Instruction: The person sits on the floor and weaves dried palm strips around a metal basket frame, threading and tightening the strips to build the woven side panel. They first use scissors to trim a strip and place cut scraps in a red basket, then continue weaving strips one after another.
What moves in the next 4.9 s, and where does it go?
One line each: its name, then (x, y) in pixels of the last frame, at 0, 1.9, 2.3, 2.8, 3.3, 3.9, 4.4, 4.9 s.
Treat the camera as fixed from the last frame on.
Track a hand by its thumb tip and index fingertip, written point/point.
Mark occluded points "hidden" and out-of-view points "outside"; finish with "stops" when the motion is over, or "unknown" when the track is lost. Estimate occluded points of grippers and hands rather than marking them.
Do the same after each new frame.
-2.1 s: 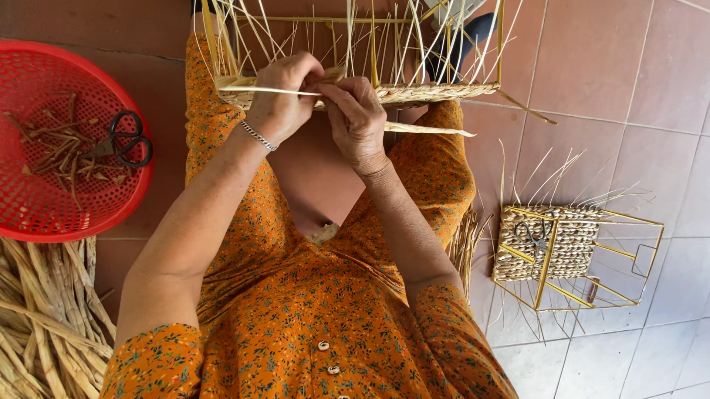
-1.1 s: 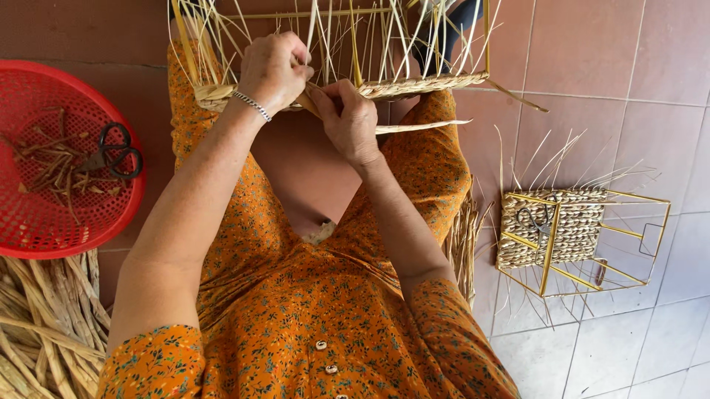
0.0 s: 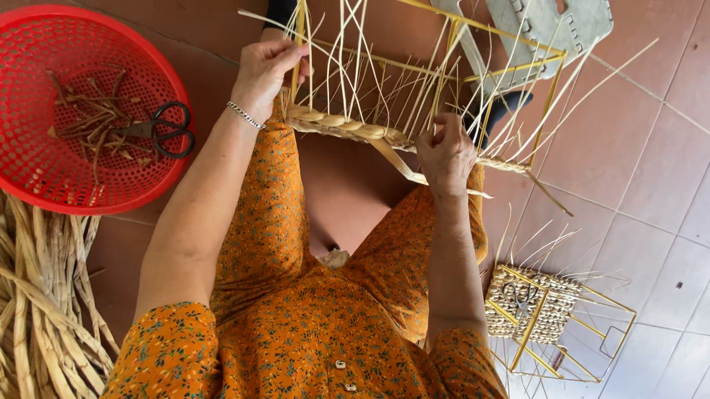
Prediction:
yellow metal basket frame with partly woven panel: (413, 94) hidden (359, 132) (408, 131) (405, 121) stops
pale dried palm strip with pointed tip: (408, 173) hidden (396, 178) (405, 178) (440, 189) (434, 188) (427, 184) (446, 169)
long tan dried palm strip: hidden (427, 317) (482, 237) (454, 195) (446, 158) (438, 177) (447, 168) (495, 185)
right hand: (433, 131)/(440, 119) (440, 269)/(444, 269) (477, 238)/(479, 233) (400, 152)/(410, 154) (370, 134)/(381, 116) (375, 128)/(382, 136) (384, 164)/(402, 161) (428, 144)/(433, 154)

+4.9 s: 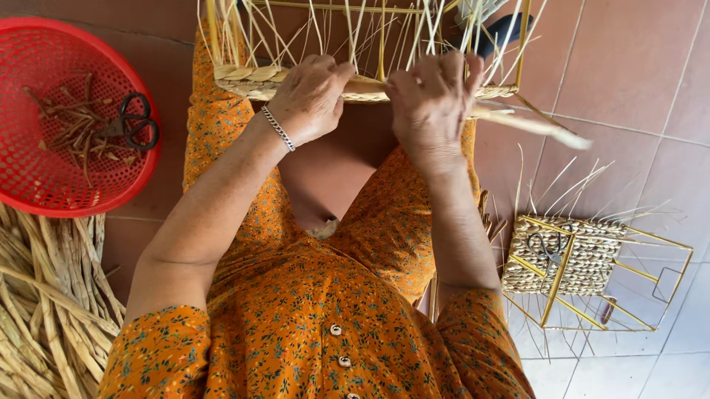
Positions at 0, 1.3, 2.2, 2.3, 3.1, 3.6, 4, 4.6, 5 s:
pale dried palm strip with pointed tip: (416, 102) (440, 118) (436, 125) (438, 126) (427, 130) (424, 131) (411, 129) (419, 112) (405, 118)
long tan dried palm strip: (483, 112) (321, 27) (371, 26) (372, 26) (441, 70) (451, 126) (433, 123) (487, 95) (500, 107)
left hand: (336, 90)/(341, 74) (325, 71)/(318, 54) (352, 68)/(339, 64) (348, 64)/(339, 65) (347, 62)/(330, 53) (347, 54)/(347, 47) (347, 62)/(351, 65) (350, 84)/(360, 75) (372, 101)/(356, 87)
right hand: (391, 76)/(397, 86) (344, 65)/(349, 59) (373, 56)/(380, 31) (374, 56)/(393, 28) (363, 102)/(387, 89) (386, 99)/(380, 104) (387, 127)/(400, 126) (401, 55)/(413, 66) (404, 66)/(427, 72)

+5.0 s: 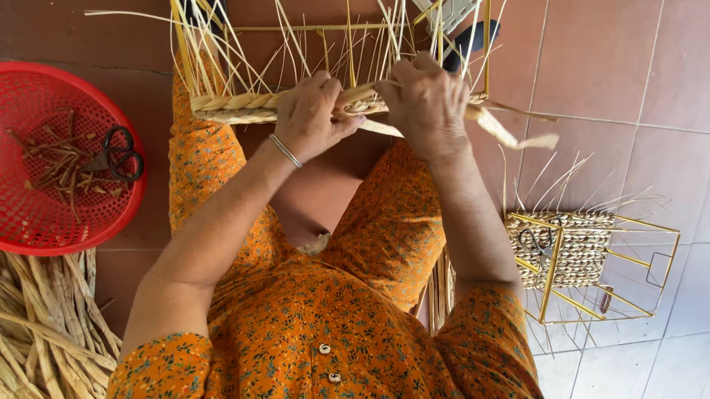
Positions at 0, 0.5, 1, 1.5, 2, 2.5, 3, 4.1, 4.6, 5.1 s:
yellow metal basket frame with partly woven panel: (335, 69) (338, 62) (338, 70) (340, 63) (341, 78) (346, 111) (353, 115) (346, 114) (350, 107) (344, 91)
pale dried palm strip with pointed tip: (383, 129) (395, 121) (429, 155) (422, 144) (422, 156) (424, 173) (419, 176) (414, 178) (413, 170) (419, 158)
long tan dried palm strip: (472, 112) (429, 104) (429, 134) (418, 128) (417, 146) (420, 164) (415, 166) (411, 172) (413, 162) (419, 144)
left hand: (350, 115)/(333, 104) (340, 110)/(326, 98) (338, 88)/(330, 82) (325, 106)/(317, 71) (211, 111)/(209, 122) (218, 157)/(203, 149) (323, 162)/(316, 140) (328, 178)/(324, 170) (324, 151)/(318, 138) (321, 118)/(316, 121)
right hand: (375, 80)/(399, 85) (359, 103)/(373, 91) (352, 105)/(371, 113) (342, 106)/(350, 92) (336, 120)/(352, 129) (347, 153)/(359, 158) (338, 133)/(335, 122) (330, 197)/(333, 210) (335, 115)/(324, 112) (328, 64)/(334, 30)

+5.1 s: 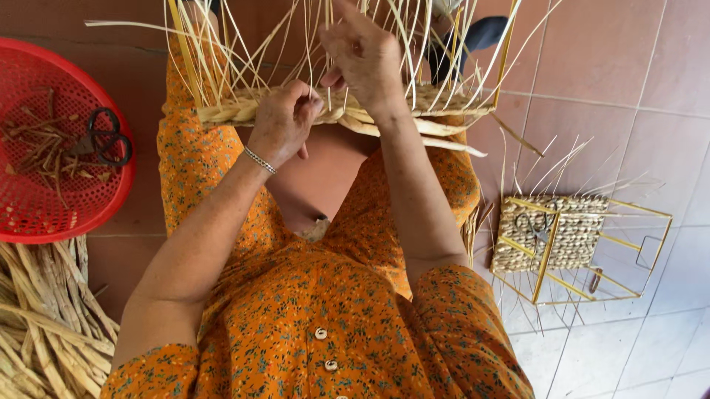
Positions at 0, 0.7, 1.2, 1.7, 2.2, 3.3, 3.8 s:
yellow metal basket frame with partly woven panel: (344, 69) (347, 85) (343, 85) (342, 81) (344, 72) (344, 76) (349, 83)
pale dried palm strip with pointed tip: (422, 141) (425, 140) (415, 142) (403, 133) (431, 132) (444, 147) (406, 138)
long tan dried palm strip: (422, 126) (435, 136) (422, 129) (510, 159) (350, 40) (375, 82) (466, 148)
left hand: (320, 98)/(315, 101) (335, 106)/(330, 106) (342, 108)/(337, 110) (335, 127)/(350, 107) (339, 83)/(337, 67) (335, 112)/(347, 101) (327, 129)/(334, 119)
right hand: (327, 39)/(334, 0) (372, 117)/(381, 112) (385, 139)/(400, 139) (435, 133)/(439, 143) (381, 68)/(373, 57) (393, 140)/(396, 104) (473, 141)/(464, 133)

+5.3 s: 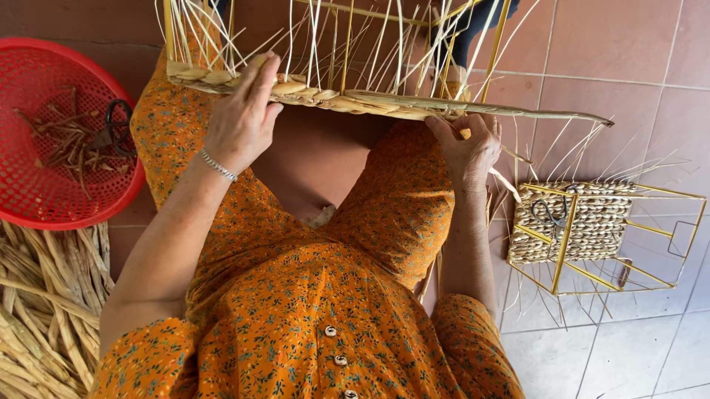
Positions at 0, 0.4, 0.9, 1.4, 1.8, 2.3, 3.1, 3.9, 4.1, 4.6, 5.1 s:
yellow metal basket frame with partly woven panel: (331, 58) (331, 62) (327, 64) (323, 63) (322, 63) (322, 61) (321, 64) (318, 67) (319, 68) (319, 66) (322, 60)
pale dried palm strip with pointed tip: (416, 113) (422, 117) (418, 127) (422, 131) (417, 151) (420, 130) (415, 189) (417, 155) (408, 155) (465, 156) (456, 148)
long tan dried palm strip: (472, 107) (471, 111) (475, 114) (472, 116) (458, 118) (448, 132) (532, 123) (481, 139) (461, 143) (485, 88) (358, 38)
left hand: (277, 97)/(270, 58) (280, 90)/(283, 54) (285, 83)/(285, 59) (299, 85)/(291, 66) (355, 91)/(349, 87) (359, 81)/(352, 85) (363, 122)/(354, 112) (357, 88)/(352, 70) (354, 83)/(355, 65) (367, 115)/(366, 103) (361, 92)/(355, 82)
right hand: (431, 122)/(455, 136) (429, 126)/(454, 136) (393, 158)/(402, 150) (378, 129)/(389, 111) (383, 133)/(391, 128) (377, 135)/(392, 80) (413, 96)/(427, 103) (375, 125)/(390, 128) (381, 136)/(397, 127) (420, 110)/(422, 104) (383, 89)/(392, 86)

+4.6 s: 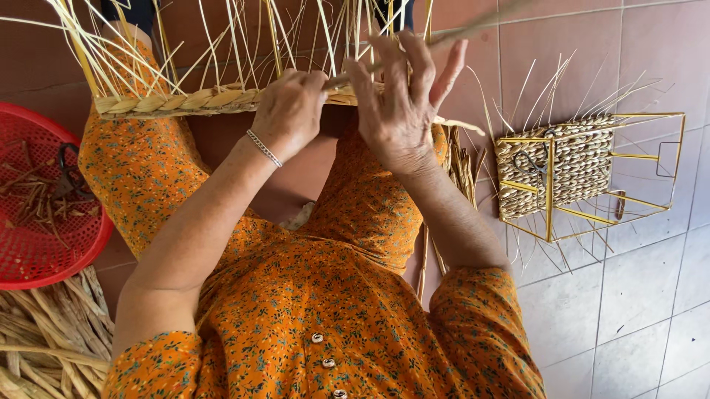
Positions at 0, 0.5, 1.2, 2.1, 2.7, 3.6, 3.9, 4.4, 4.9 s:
pale dried palm strip with pointed tip: (427, 119) (416, 112) (415, 127) (417, 131) (421, 141) (484, 36) (325, 22) (362, 65) (391, 60)
long tan dried palm strip: (427, 42) (290, 20) (268, 35) (444, 64) (428, 107) (438, 127) (410, 125) (416, 149) (412, 141)
left hand: (320, 98)/(316, 86) (309, 75)/(299, 67) (319, 94)/(319, 87) (325, 92)/(318, 88) (311, 67)/(305, 50) (335, 84)/(325, 84) (319, 82)/(316, 68) (329, 91)/(325, 75) (334, 100)/(330, 95)
right hand: (363, 80)/(362, 73) (329, 68)/(336, 62) (341, 50)/(356, 42) (343, 85)/(354, 61) (351, 109)/(361, 111) (369, 92)/(371, 90) (343, 78)/(349, 40) (338, 106)/(330, 102) (355, 74)/(358, 65)

